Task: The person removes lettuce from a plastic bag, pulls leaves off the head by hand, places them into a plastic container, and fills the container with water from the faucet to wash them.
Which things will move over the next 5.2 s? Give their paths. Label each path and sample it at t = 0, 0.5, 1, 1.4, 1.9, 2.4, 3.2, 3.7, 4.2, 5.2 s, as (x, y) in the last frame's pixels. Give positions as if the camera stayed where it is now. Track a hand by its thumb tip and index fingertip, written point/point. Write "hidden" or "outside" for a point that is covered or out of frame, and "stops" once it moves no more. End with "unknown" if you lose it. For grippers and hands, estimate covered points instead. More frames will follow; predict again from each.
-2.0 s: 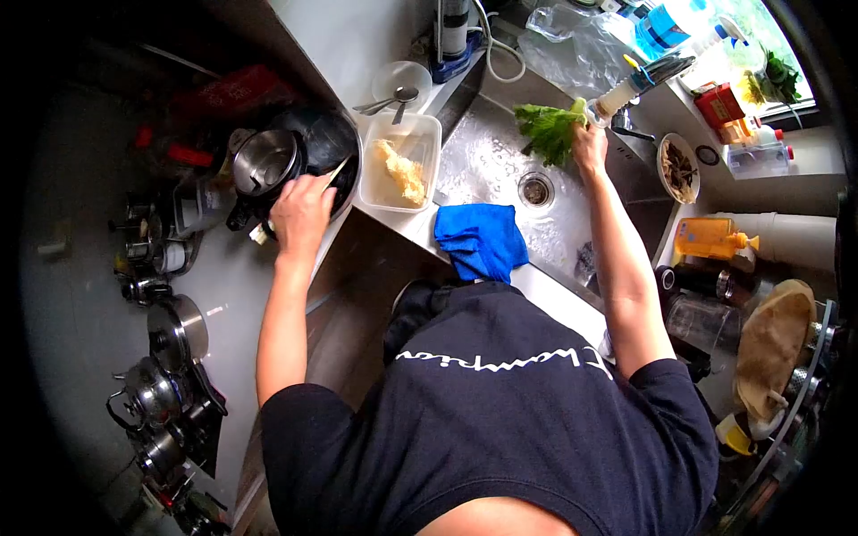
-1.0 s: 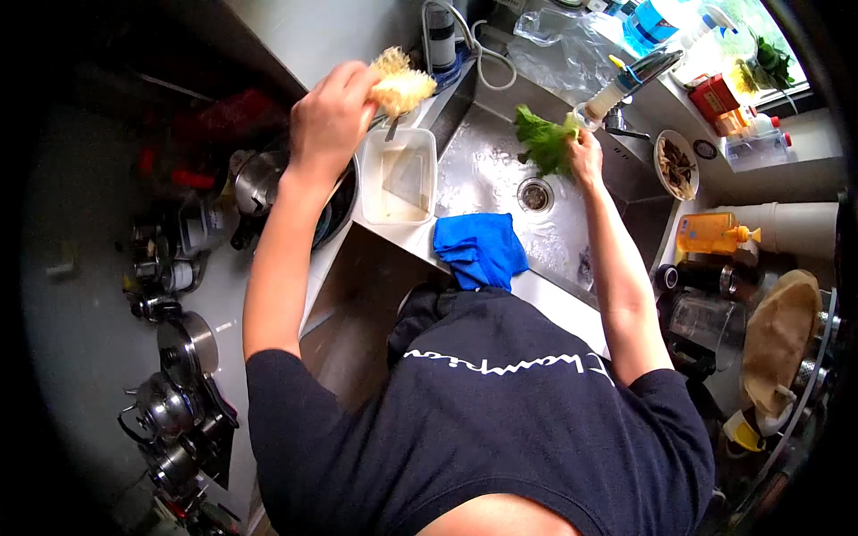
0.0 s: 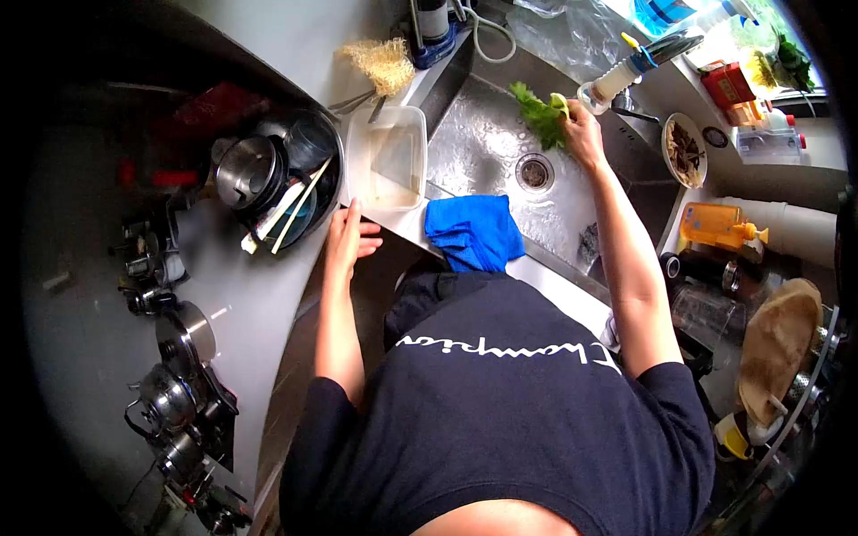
green lettuce leaves: (542, 117) (558, 132) (585, 163) (617, 193) (598, 178) (597, 182) (609, 184) (604, 183) (610, 155) (550, 119)
clear rectangular plastic container: (389, 159) (425, 172) (528, 126) (576, 136) (538, 100) (556, 118) (563, 144) (537, 113) (524, 138) (556, 128)
left hand: (354, 200)/(362, 213) (383, 200)/(390, 203) (487, 141)/(487, 152) (539, 142)/(539, 142) (513, 127)/(504, 89) (511, 110)/(539, 78) (536, 156)/(538, 152) (500, 138)/(508, 91) (511, 137)/(475, 129) (528, 121)/(524, 131)
right hand: (557, 110)/(560, 102) (578, 127)/(580, 122) (606, 158)/(606, 155) (638, 196)/(638, 195) (617, 182)/(618, 179) (615, 186)/(615, 184) (629, 187)/(629, 187) (621, 185)/(623, 184) (625, 162)/(629, 157) (540, 148)/(535, 134)

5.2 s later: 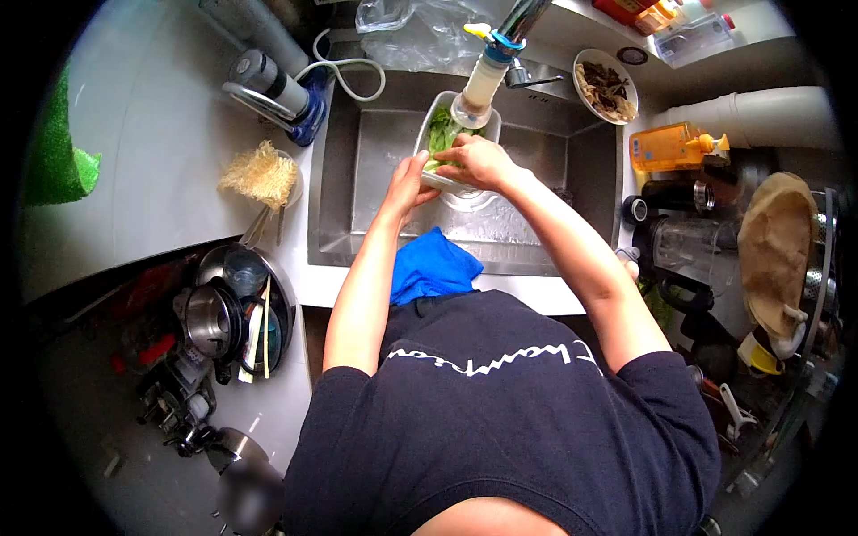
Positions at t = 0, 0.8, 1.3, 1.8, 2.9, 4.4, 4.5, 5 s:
green lettuce leaves: (445, 137) (465, 144) (464, 145) (462, 155) (440, 141) (453, 160) stops
clear rectangular plastic container: (456, 141) (463, 131) (464, 133) (462, 141) (449, 135) (454, 153) stops
left hand: (423, 153)/(428, 157) (410, 136)/(427, 146) (411, 136)/(425, 146) (412, 146)/(421, 154) (408, 158)/(412, 151) (414, 180)/(421, 169) (411, 183)/(417, 171) (409, 187)/(414, 173)
right hand: (448, 173)/(438, 159) (535, 89)/(542, 84) (533, 86)/(545, 86) (534, 91)/(544, 87) (519, 112)/(514, 101) (542, 74)/(533, 82) stops

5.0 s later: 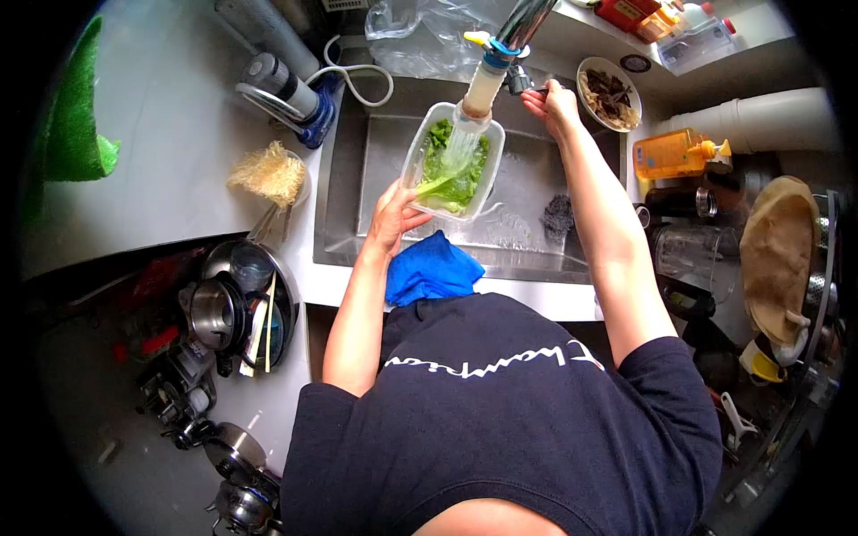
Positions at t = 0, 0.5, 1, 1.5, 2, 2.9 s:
right hand: (546, 81)/(535, 87) (545, 78)/(537, 88) (558, 83)/(552, 88) (557, 81)/(555, 91) (555, 61)/(557, 75) (574, 144)/(560, 141)

